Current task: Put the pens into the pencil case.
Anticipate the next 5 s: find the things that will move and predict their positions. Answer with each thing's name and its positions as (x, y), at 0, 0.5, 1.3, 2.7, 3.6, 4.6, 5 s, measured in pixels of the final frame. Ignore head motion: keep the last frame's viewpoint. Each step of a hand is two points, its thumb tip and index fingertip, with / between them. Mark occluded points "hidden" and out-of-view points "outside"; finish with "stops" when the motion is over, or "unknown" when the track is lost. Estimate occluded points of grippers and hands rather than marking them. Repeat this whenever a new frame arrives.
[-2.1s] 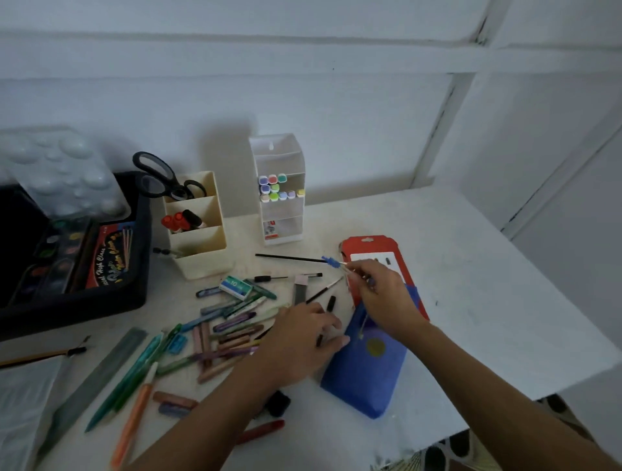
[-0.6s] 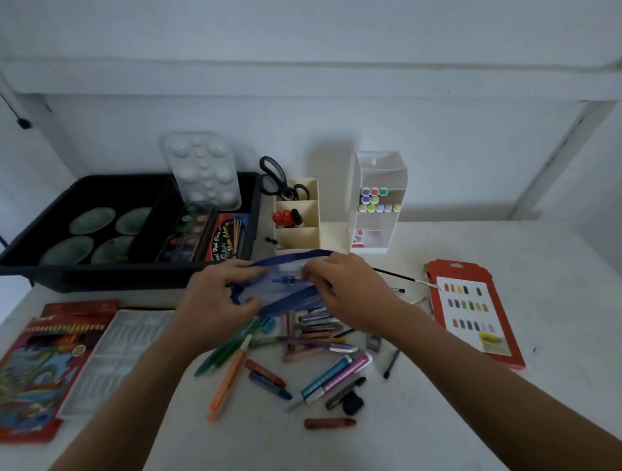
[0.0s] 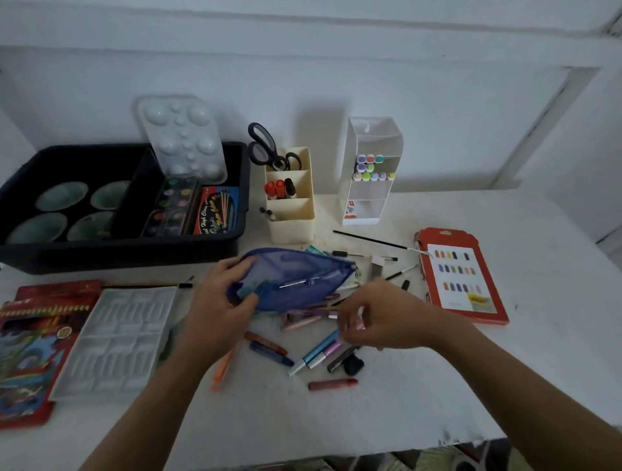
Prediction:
blue mesh pencil case: (292, 279) (302, 279) (299, 249) (276, 249) (223, 281) (270, 253) (341, 242)
small black sharpener: (353, 365) (357, 365) (301, 258) hidden hidden hidden hidden
grey pencil lead case: (375, 269) (375, 269) (375, 269) (308, 255) (250, 288) (291, 258) (373, 252)
purple pen: (311, 313) (311, 313) (311, 313) (311, 313) (237, 275) (275, 253) (350, 247)
left hand: (251, 291)/(257, 253) (260, 300)/(256, 256) (263, 265)/(264, 231) (245, 260)/(246, 231) (212, 303)/(203, 263) (232, 272)/(232, 235) (307, 254)/(315, 225)
right hand: (338, 332)/(334, 329) (363, 372)/(346, 355) (377, 222)/(375, 224) (315, 236)/(316, 239) (257, 277)/(245, 261) (368, 247)/(361, 243) (391, 254)/(393, 218)

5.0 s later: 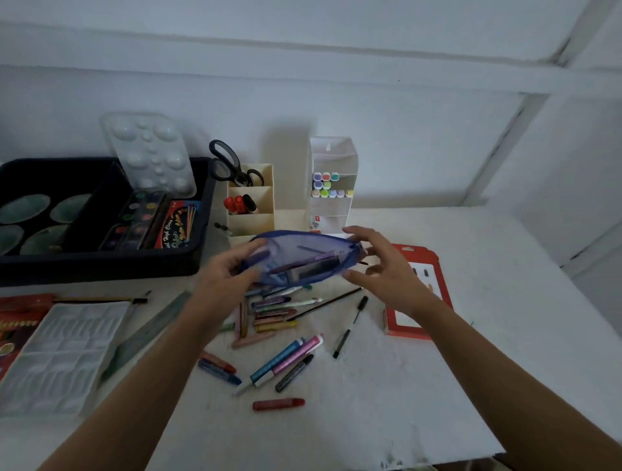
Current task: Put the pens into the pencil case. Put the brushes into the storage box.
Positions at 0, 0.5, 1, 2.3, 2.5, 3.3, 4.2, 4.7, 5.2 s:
blue mesh pencil case: (301, 257) (402, 258) (433, 264) (451, 279) stops
black paintbrush with white tip: (312, 249) (312, 249) (312, 249) (339, 257) (336, 253) (282, 148) (267, 171) stops
thin black paintbrush: (325, 304) (325, 304) hidden (342, 290) (335, 282) (205, 122) (261, 175) (266, 171) (266, 171)
left hand: (258, 270)/(268, 240) (370, 256)/(377, 239) (397, 256)/(405, 254) (337, 289)/(337, 286) (324, 274)/(329, 275) (220, 140)/(219, 135) (253, 165)/(254, 180) (238, 161)/(247, 163) (196, 246)/(204, 244)
right hand: (343, 270)/(345, 234) (455, 254)/(457, 252) (470, 299)/(477, 298) (369, 263)/(370, 265) (367, 254)/(366, 255) (291, 113)/(284, 124) (270, 161)/(265, 162) (265, 170)/(273, 148) (279, 259)/(275, 258)

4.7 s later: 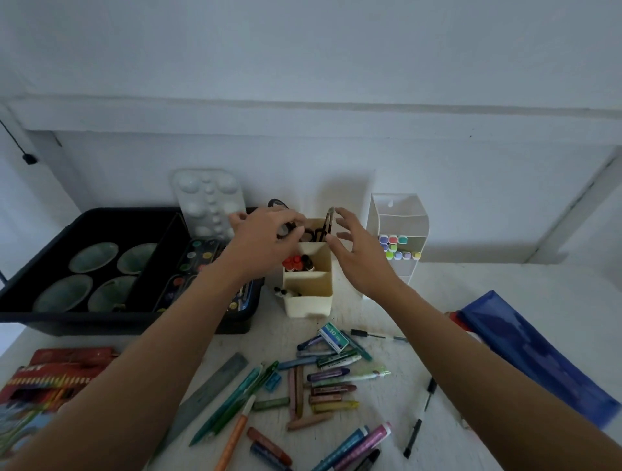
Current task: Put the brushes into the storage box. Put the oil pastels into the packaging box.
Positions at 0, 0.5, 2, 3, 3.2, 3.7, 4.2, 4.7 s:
green and white eraser: (333, 337) (333, 337) (328, 339) (306, 325) stops
purple oil pastel: (328, 374) (328, 374) (328, 374) (328, 374) (328, 374) (334, 381) (301, 384) (171, 396)
dark green oil pastel: (357, 347) (357, 347) (357, 347) (353, 346) (345, 353) (359, 374) (359, 381) (266, 389)
left hand: (303, 225)/(309, 224) (261, 323)/(269, 320) (313, 354)/(318, 331) (321, 374)/(325, 351) (322, 381)/(325, 365) (324, 379)/(327, 377) (286, 370)/(295, 378) (165, 385)/(169, 377)
right hand: (328, 232)/(336, 208) (340, 330)/(335, 328) (375, 345)/(368, 327) (371, 342)/(366, 340) (364, 353)/(359, 349) (376, 360)/(372, 359) (367, 357)/(364, 352) (275, 360)/(269, 359)

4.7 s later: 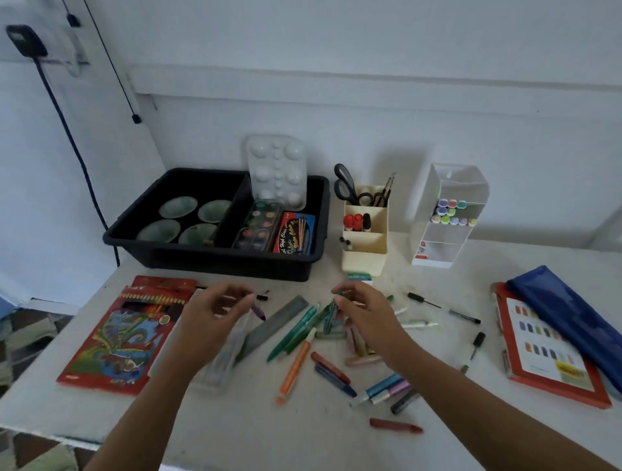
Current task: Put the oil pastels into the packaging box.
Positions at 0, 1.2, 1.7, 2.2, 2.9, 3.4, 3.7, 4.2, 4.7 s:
purple oil pastel: (256, 310) (198, 300) (198, 297) (196, 298) (195, 299) (192, 301) stops
dark green oil pastel: (330, 317) (204, 305) (201, 305) (194, 307) (196, 304) stops
clear plastic pastel tray: (212, 354) (212, 354) (212, 354) (212, 354) (212, 354) (212, 354) (213, 336) (203, 318) (206, 319)
blue paintbrush: hidden hidden hidden hidden hidden hidden hidden (242, 303) (251, 314)
grey-green ruler: (272, 326) (272, 326) (272, 326) (272, 326) (272, 326) (272, 326) (256, 335) (261, 350) (282, 313)
left hand: (251, 301)/(254, 295) (187, 311)/(188, 303) (187, 309)/(185, 313) (178, 310)/(188, 309) (192, 313)/(194, 307) (209, 309)/(214, 300) (255, 341)/(245, 325) (233, 316)/(225, 313) (235, 317)/(225, 314)
right hand: (337, 297)/(332, 295) (212, 287)/(214, 283) (198, 289)/(207, 286) (195, 293)/(200, 292) (194, 303)/(198, 296) (253, 299)/(247, 298) (260, 335)/(253, 326) (267, 315)/(251, 309) (238, 344)/(228, 321)

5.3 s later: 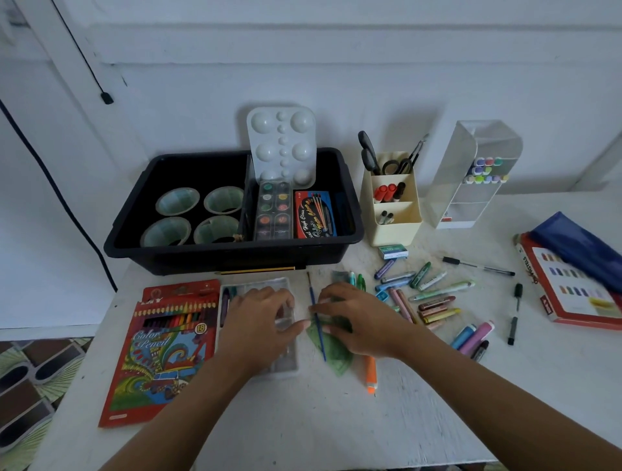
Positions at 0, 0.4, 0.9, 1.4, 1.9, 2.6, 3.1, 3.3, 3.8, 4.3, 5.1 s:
blue paintbrush: (317, 319) (315, 321) (316, 294) (353, 270) (435, 120) (425, 138) (420, 148) stops
olive green oil pastel: (385, 311) (385, 311) (385, 311) (385, 311) (385, 311) (385, 311) (385, 311) (385, 311) (387, 308) (386, 307) (330, 284)
left hand: (310, 318)/(295, 312) (318, 321)/(313, 320) (278, 294)/(275, 275) (299, 262)/(303, 262) (368, 228)/(367, 220) (368, 220)/(369, 215) (345, 243)/(352, 237) (374, 283)/(377, 278) (396, 303)/(388, 293) (394, 299)/(386, 295) (333, 287)/(333, 293)
right hand: (325, 324)/(308, 305) (310, 307)/(315, 297) (315, 299)/(326, 302) (352, 261)/(349, 267) (434, 123)/(435, 121) (387, 152)/(391, 151) (408, 198)/(405, 195) (404, 249)/(401, 247) (397, 296)/(407, 296) (390, 299)/(408, 291) (393, 291)/(407, 294)

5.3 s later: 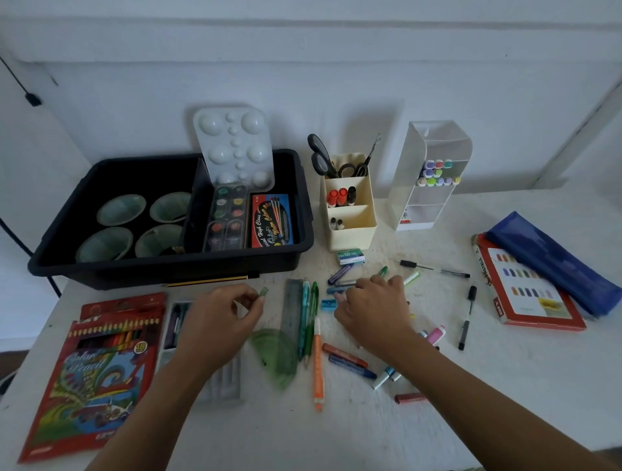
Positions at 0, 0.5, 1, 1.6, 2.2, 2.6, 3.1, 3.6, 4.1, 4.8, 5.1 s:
olive green oil pastel: (260, 294) (187, 311) (179, 318) (187, 317) (182, 320) (186, 325) stops
pink oil pastel: (341, 301) (319, 295) (208, 320) (195, 327) stops
red-orange oil pastel: (345, 355) (345, 355) (345, 355) (345, 355) (345, 355) (345, 355) (354, 358) (273, 315) (184, 316) (201, 320) (202, 320)
tan oil pastel: (359, 313) (359, 313) (359, 313) (359, 313) (359, 313) (354, 309) (347, 305) (308, 277) (218, 321) (208, 325) (207, 323)
left hand: (262, 298)/(261, 305) (189, 316)/(188, 320) (187, 321)/(182, 317) (183, 325)/(187, 325) (183, 329)/(189, 329) (283, 325)/(290, 322) (348, 342)/(354, 341) (274, 319)/(277, 309) (203, 309)/(200, 319) (206, 324)/(210, 326) (206, 326)/(212, 321)
right hand: (339, 294)/(357, 310) (319, 295)/(325, 298) (211, 321)/(214, 318) (201, 341)/(187, 331) (225, 325)/(196, 322) (330, 297)/(324, 294) (348, 305)/(353, 308) (313, 284)/(313, 285) (239, 317)/(221, 314) (217, 332)/(210, 326) (220, 327)/(212, 322)

